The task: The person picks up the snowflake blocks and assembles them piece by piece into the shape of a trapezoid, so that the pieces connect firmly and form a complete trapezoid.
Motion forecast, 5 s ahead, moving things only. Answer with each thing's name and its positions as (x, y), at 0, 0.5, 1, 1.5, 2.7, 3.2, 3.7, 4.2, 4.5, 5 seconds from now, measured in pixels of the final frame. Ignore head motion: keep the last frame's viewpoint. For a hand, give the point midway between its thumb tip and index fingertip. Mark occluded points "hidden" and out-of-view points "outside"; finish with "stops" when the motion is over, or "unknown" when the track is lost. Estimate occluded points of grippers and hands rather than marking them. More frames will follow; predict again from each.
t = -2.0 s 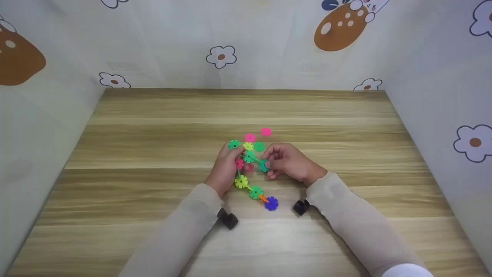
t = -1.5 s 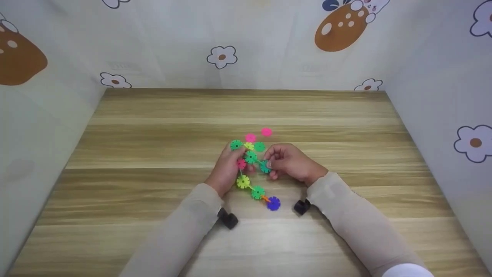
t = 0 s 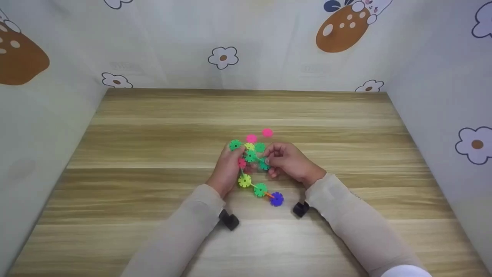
pink snowflake block: (268, 133) (267, 133) (273, 154) (273, 163) (272, 160) (271, 160) (270, 162) (268, 162) stops
green snowflake block: (260, 147) (260, 147) (260, 147) (260, 147) (260, 147) (260, 147) (260, 147) (259, 147) (269, 156) (273, 162)
right hand: (263, 161) (268, 145) (270, 153) (270, 166) (269, 164) (268, 164) (268, 166) (265, 159) (270, 157) (270, 165)

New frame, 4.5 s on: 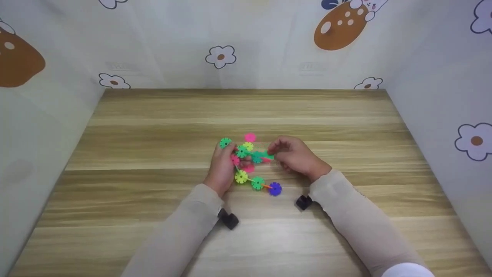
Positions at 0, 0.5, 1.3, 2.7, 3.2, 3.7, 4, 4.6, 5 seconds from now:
pink snowflake block: (266, 160) (265, 160) (264, 159) (261, 166) (261, 166) (261, 163) (260, 160) (259, 155) (259, 152)
green snowflake block: (268, 155) (272, 161) (273, 162) (269, 170) (269, 171) (269, 167) (267, 163) (266, 158) (267, 155)
coral pink snowflake block: (249, 168) (249, 168) (249, 168) (249, 168) (261, 165) (272, 161) (276, 162) (275, 161) (276, 153)
left hand: (233, 146) (231, 145) (231, 146) (227, 146) (227, 147) (225, 146) stops
right hand: (269, 156) (269, 164) (270, 159) (262, 170) (266, 169) (268, 165) (272, 166) (272, 163) (273, 156)

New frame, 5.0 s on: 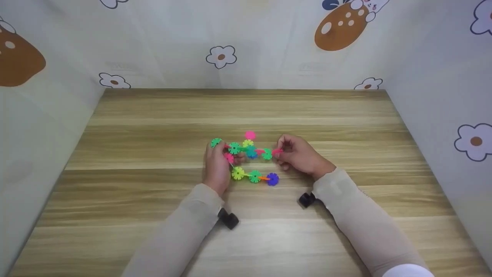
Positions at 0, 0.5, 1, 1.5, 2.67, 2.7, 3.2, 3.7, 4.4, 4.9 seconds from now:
multicolored snowflake block assembly: (234, 148) (234, 147) (239, 146) (244, 146) (243, 149) (243, 149) (246, 156) stops
teal snowflake block: (251, 152) (251, 150) (255, 147) (261, 146) (253, 151) (253, 151) (260, 156) (259, 154) stops
pink snowflake block: (260, 152) (259, 151) (264, 146) (270, 145) hidden hidden hidden hidden (270, 155) (267, 153)
green snowflake block: (268, 155) (267, 154) (272, 147) (279, 145) hidden hidden hidden (275, 153) stops
coral pink snowflake block: (277, 153) (277, 154) (281, 146) (288, 145) (266, 151) (265, 151) hidden hidden (284, 156) (282, 154)
left hand: (223, 144) (222, 144) (226, 143) (231, 144) (233, 142) (233, 142) (236, 144) (231, 143) stops
right hand: (274, 156) (274, 158) (274, 150) (269, 150) (254, 181) (254, 183) (259, 160) (254, 182) (249, 185) (248, 182)

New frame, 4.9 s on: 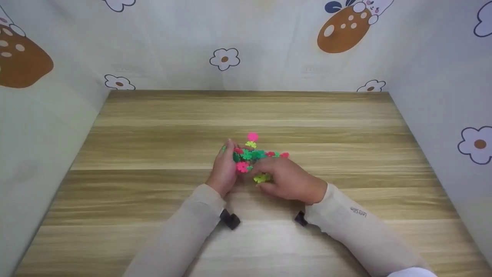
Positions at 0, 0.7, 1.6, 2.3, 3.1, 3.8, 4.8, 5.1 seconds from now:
multicolored snowflake block assembly: (247, 155) (247, 155) (249, 155) (247, 154) (246, 156) (250, 154) (258, 165) (258, 165)
teal snowflake block: (259, 155) (259, 154) (260, 154) (259, 154) (258, 155) (259, 154) (267, 179) (267, 180)
pink snowflake block: (270, 155) (270, 153) (271, 153) (269, 152) (269, 153) hidden (273, 187) (271, 188)
green snowflake block: (278, 155) (277, 154) (278, 154) (276, 153) (276, 153) hidden (279, 194) (277, 197)
coral pink snowflake block: (284, 155) (284, 154) (285, 153) (282, 152) (283, 154) hidden (284, 204) (282, 207)
left hand: (233, 145) (236, 144) (231, 143) (233, 143) (232, 145) (233, 142) (250, 153) (251, 152)
right hand: (251, 184) (250, 184) (253, 185) (250, 182) (250, 185) (251, 177) (266, 156) (267, 155)

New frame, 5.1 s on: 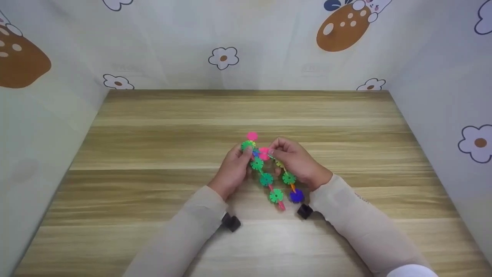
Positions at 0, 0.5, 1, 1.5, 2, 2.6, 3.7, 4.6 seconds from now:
multicolored snowflake block assembly: (258, 164) (268, 148) (267, 139) (269, 139) (274, 138) (276, 141) (280, 137) (280, 138)
teal snowflake block: (266, 179) (269, 162) (267, 154) (268, 151) (271, 151) (272, 154) (275, 147) (274, 147)
pink snowflake block: (271, 188) (270, 170) (266, 161) (266, 158) (269, 157) (269, 160) (275, 155) (272, 154)
green snowflake block: (276, 196) (271, 178) (266, 169) (265, 166) (267, 164) (266, 167) (271, 162) (268, 159)
coral pink snowflake block: (281, 206) (271, 188) (265, 178) (263, 175) (263, 172) (263, 175) (269, 170) (266, 167)
yellow snowflake block: hidden (242, 155) (241, 159) (243, 170) (246, 170) (250, 171) (256, 175) (259, 174)
left hand: (250, 151) (237, 150) (237, 159) (238, 172) (243, 171) (248, 173) (252, 175) (259, 170)
right hand: (266, 155) (276, 141) (282, 139) (284, 137) (286, 135) (275, 154) (270, 160) (268, 160)

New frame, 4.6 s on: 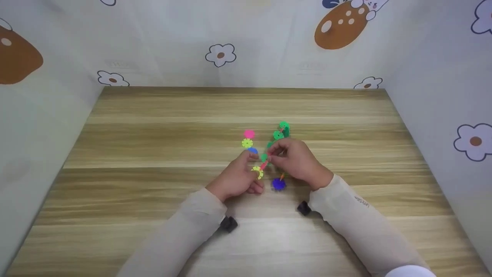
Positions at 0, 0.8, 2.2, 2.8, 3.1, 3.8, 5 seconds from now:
coral pink snowflake block: (264, 165) (263, 166) (263, 164) (262, 163) (261, 164) (261, 164) (256, 155)
yellow snowflake block: (257, 172) (257, 172) (257, 172) (256, 170) (257, 170) (257, 170) (253, 163)
right hand: (265, 159) (259, 167) (260, 164) (259, 165) (259, 167) (260, 164) (269, 146)

